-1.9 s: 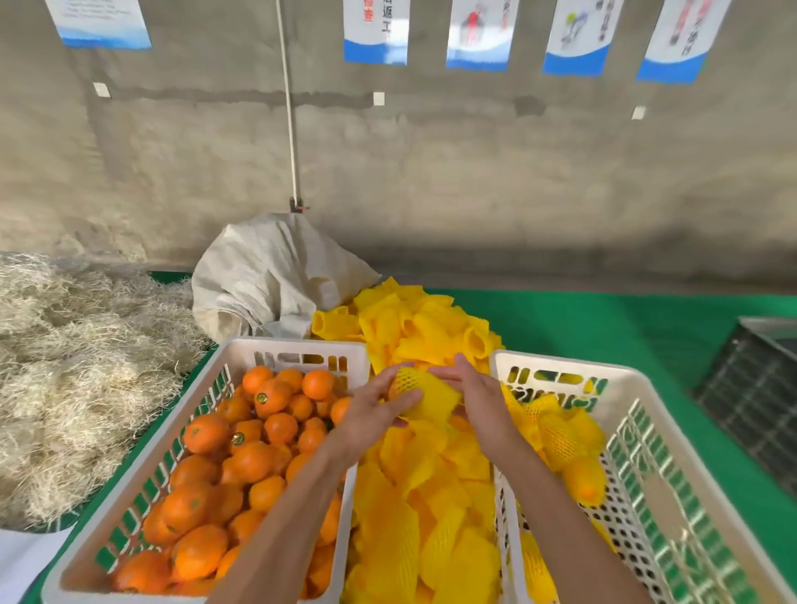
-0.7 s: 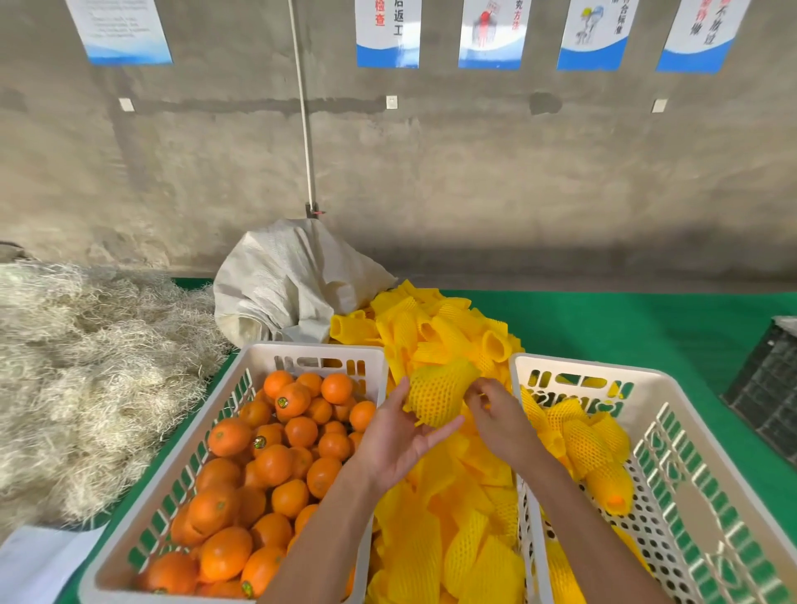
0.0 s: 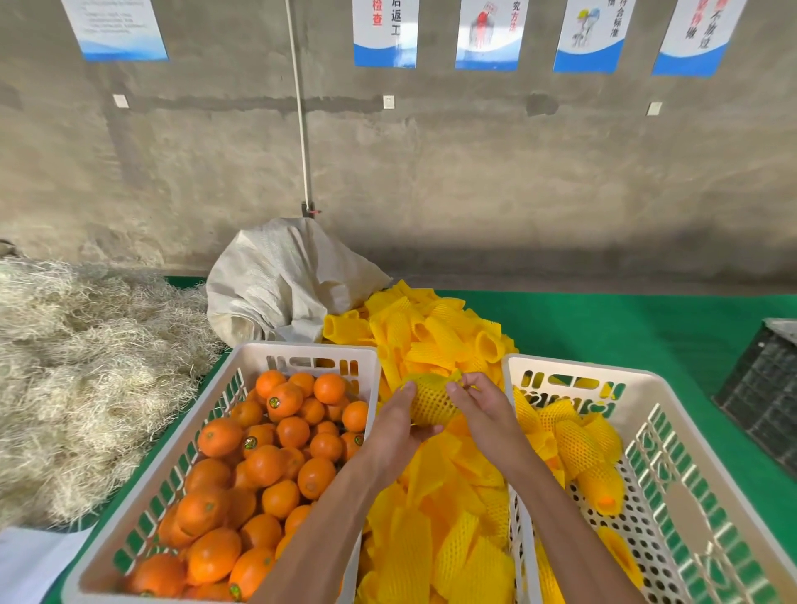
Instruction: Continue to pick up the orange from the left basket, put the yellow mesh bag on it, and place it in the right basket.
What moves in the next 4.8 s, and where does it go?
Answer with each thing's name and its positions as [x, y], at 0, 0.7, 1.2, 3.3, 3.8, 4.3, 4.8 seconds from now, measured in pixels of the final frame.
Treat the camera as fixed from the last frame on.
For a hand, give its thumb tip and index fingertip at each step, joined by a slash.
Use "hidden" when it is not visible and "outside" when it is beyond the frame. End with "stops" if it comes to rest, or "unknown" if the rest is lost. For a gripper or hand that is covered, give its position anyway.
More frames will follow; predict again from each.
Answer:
orange: [430, 401] [434, 410] [491, 397] hidden hidden hidden hidden
yellow mesh sleeve: [431, 399] [437, 409] [495, 397] [626, 466] stops
orange: hidden hidden hidden [318, 489] [382, 413] [389, 416] [406, 426]
left hand: [416, 381]/[433, 382] [405, 374]/[402, 410] [471, 364]/[473, 377] [343, 470]/[319, 456] [397, 379]/[391, 385] [385, 398]/[377, 388] [390, 415]/[403, 403]
right hand: [449, 385]/[451, 394] [459, 388]/[448, 385] [519, 394]/[536, 375] [403, 398]/[408, 398] [400, 391]/[405, 398] [417, 395]/[413, 382] [434, 395]/[426, 392]

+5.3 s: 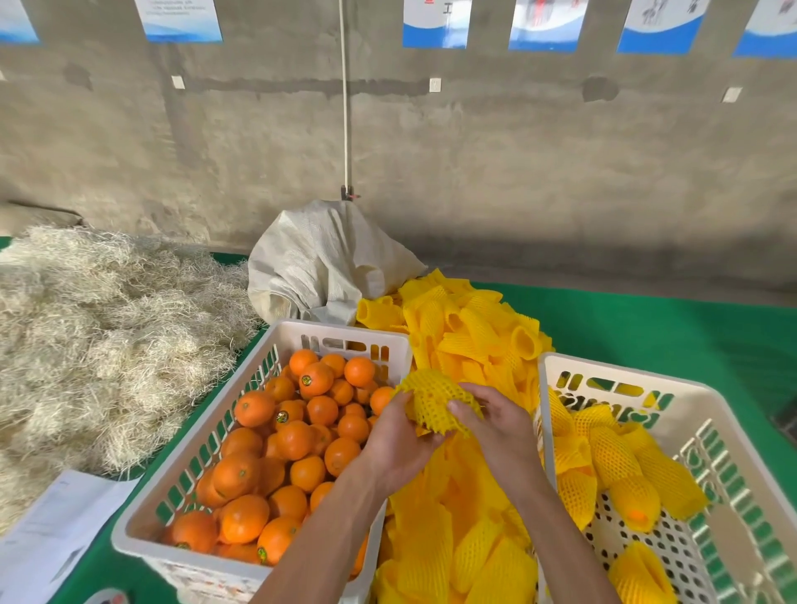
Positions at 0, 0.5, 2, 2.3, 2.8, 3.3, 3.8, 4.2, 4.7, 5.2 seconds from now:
orange: [432, 408] [442, 406] [459, 402] [492, 401] hidden hidden hidden hidden hidden hidden
yellow mesh sleeve: [436, 400] [450, 398] [459, 377] [491, 394] [620, 527] stops
orange: hidden hidden hidden hidden hidden hidden [258, 454] [250, 471] [355, 410] [445, 434]
yellow mesh sleeve: hidden hidden hidden hidden hidden hidden [412, 426] [357, 383] [391, 400] [443, 424]
left hand: [420, 389]/[442, 384] [425, 399]/[438, 372] [457, 374]/[468, 372] [504, 391]/[490, 373] [587, 410]/[575, 380] [393, 413]/[393, 406] [283, 443]/[283, 429] [260, 457]/[263, 441] [392, 410]/[357, 383] [426, 422]/[442, 404]
right hand: [452, 400]/[457, 378] [483, 395]/[476, 384] [478, 423]/[479, 394] [514, 385]/[514, 365] [620, 429]/[629, 414] [412, 480]/[418, 453] [396, 395]/[393, 390] [347, 383]/[351, 358] [378, 410]/[378, 405] [473, 412]/[462, 402]

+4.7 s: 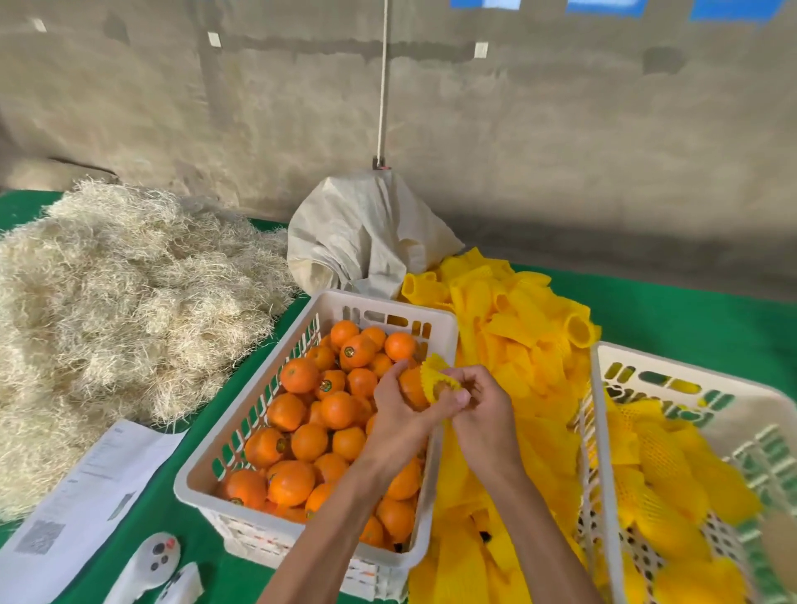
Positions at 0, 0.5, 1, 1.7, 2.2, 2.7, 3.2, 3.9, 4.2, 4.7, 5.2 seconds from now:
orange: [417, 386] [508, 418] [560, 426] [701, 448] hidden hidden hidden hidden hidden hidden hidden
yellow mesh sleeve: [438, 379] [488, 406] [524, 424] [657, 443] [667, 470] stops
orange: hidden hidden hidden hidden hidden hidden [337, 413] [470, 378] [513, 378] [522, 405] [548, 425]
yellow mesh sleeve: hidden hidden hidden hidden hidden hidden [485, 414] [494, 382] [523, 383] [498, 390] [522, 421]
left hand: [463, 391]/[415, 359] [489, 405]/[505, 387] [540, 396]/[549, 403] [709, 465]/[689, 430] [588, 399]/[571, 372] [380, 389]/[371, 379] [355, 412]/[341, 395] [485, 372]/[492, 351] [536, 375]/[509, 345] [510, 391]/[517, 379] [531, 419]/[548, 423]
right hand: [439, 389]/[442, 384] [543, 399]/[527, 387] [564, 397]/[548, 394] [735, 448]/[745, 435] [609, 414]/[611, 399] [441, 440]/[446, 427] [482, 402]/[483, 395] [516, 391]/[523, 359] [549, 402]/[546, 370] [558, 395]/[542, 378] [567, 403]/[574, 409]

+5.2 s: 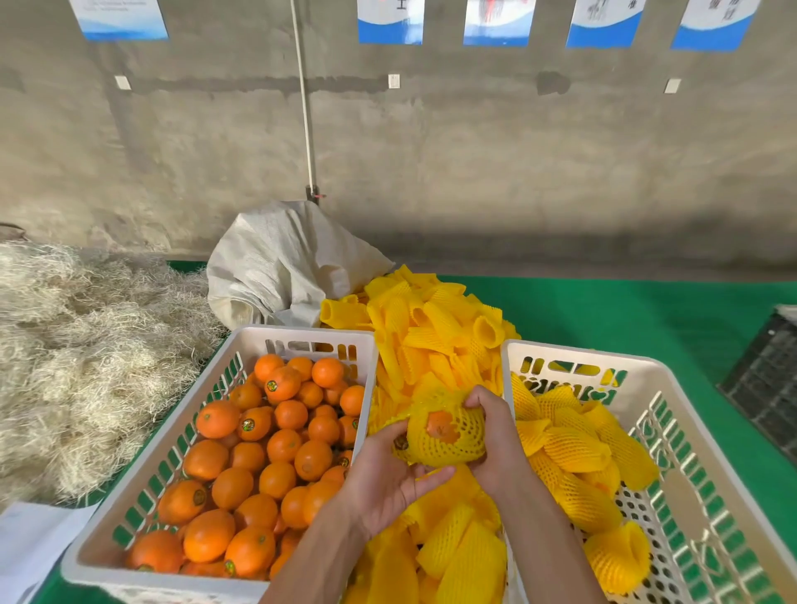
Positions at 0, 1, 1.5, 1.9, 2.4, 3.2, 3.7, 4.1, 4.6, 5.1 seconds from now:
orange: [443, 426] [477, 442] [471, 415] [592, 413] hidden hidden hidden hidden hidden hidden
yellow mesh sleeve: [446, 426] [471, 443] [474, 415] [580, 413] [549, 404] stops
orange: [323, 503] [323, 503] [323, 503] [323, 503] [323, 503] [328, 499] [330, 432] [370, 387] [407, 394] [433, 431]
yellow mesh sleeve: hidden hidden hidden hidden hidden [392, 425] [365, 414] [399, 403] [425, 406] [434, 425]
left hand: [424, 423]/[446, 424] [458, 405]/[481, 422] [491, 402]/[483, 398] [526, 396]/[521, 390] [421, 397]/[424, 398] [336, 515]/[338, 468] [338, 431]/[319, 408] [369, 380]/[373, 358] [423, 419]/[411, 367] [410, 416]/[433, 419]
right hand: [458, 403]/[464, 407] [489, 413]/[468, 418] [518, 377]/[495, 381] [573, 408]/[628, 399] [466, 419]/[466, 404] [379, 399]/[387, 404] [362, 412]/[370, 413] [410, 398]/[404, 408] [445, 408]/[461, 430] [468, 400]/[460, 397]

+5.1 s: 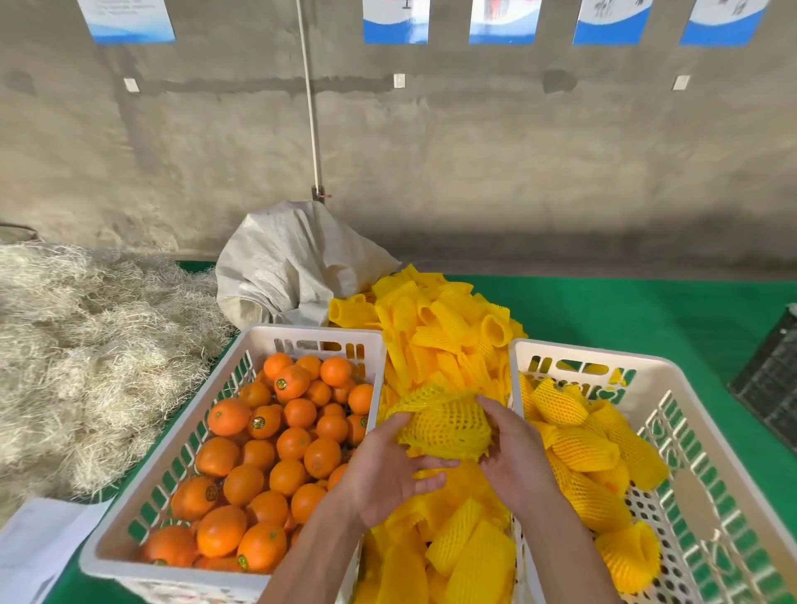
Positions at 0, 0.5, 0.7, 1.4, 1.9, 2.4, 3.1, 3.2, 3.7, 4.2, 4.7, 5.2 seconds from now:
orange: [442, 430] [435, 436] [454, 422] [480, 410] [535, 420] [572, 421] [619, 423] stops
yellow mesh sleeve: [443, 423] [438, 439] [448, 427] [482, 409] [539, 419] [612, 425] stops
orange: hidden hidden hidden hidden hidden hidden [323, 455] [323, 455] [319, 452] [333, 432] [357, 411] [376, 425]
yellow mesh sleeve: hidden hidden hidden hidden hidden hidden hidden [424, 435] [361, 423] [377, 415] [405, 406] [414, 415]
left hand: [420, 414]/[443, 417] [416, 401]/[445, 393] [428, 401]/[447, 406] [475, 396]/[460, 388] [535, 402]/[525, 405] [540, 389]/[538, 371] [314, 436]/[309, 430] [302, 439]/[291, 435] [338, 461]/[323, 432] [341, 412]/[329, 411] [361, 398]/[370, 389] [382, 405]/[373, 393]
right hand: [477, 398]/[469, 396] [464, 410]/[454, 408] [482, 398]/[474, 396] [510, 402]/[515, 415] [588, 411]/[601, 405] [606, 410]/[614, 404] [436, 455]/[442, 439] [417, 435]/[428, 425] [364, 392]/[374, 384] [397, 400]/[406, 406] [428, 396]/[436, 405] [436, 403]/[418, 406]

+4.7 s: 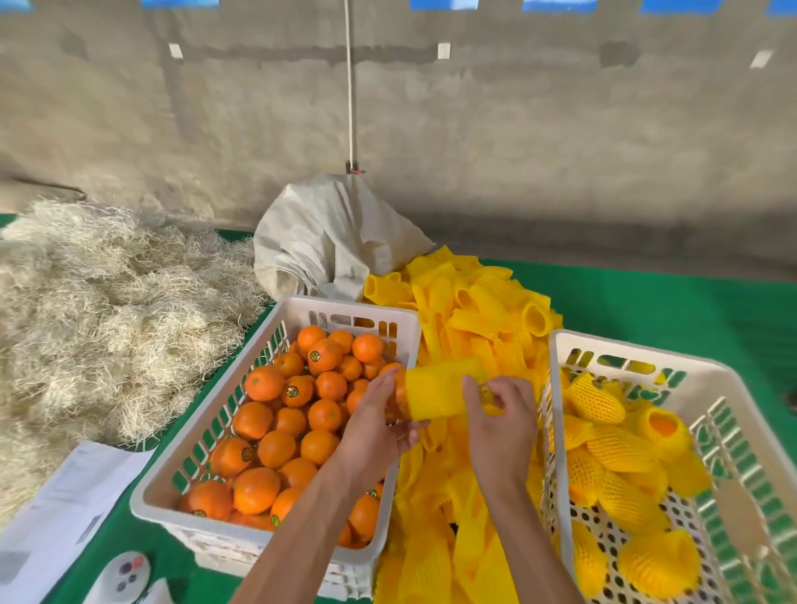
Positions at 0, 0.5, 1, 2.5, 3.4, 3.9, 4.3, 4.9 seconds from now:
orange: [395, 390] [414, 405] [398, 403] [485, 423] [428, 430] [441, 442] [443, 433] [454, 465]
yellow mesh sleeve: [445, 389] [456, 399] [434, 405] [459, 402] [433, 420] [452, 440] [445, 430] [459, 466]
left hand: [399, 376]/[407, 369] [420, 386]/[410, 373] [441, 407]/[404, 376] [472, 401]/[485, 398] [427, 439]/[437, 404] [402, 395]/[432, 409] [433, 410]/[441, 396] [412, 406]/[437, 406]
right hand: [468, 381]/[475, 391] [480, 388]/[460, 390] [430, 422]/[453, 370] [526, 411]/[520, 425] [455, 412]/[444, 400] [467, 400]/[461, 404] [459, 398]/[450, 399] [477, 432]/[456, 430]

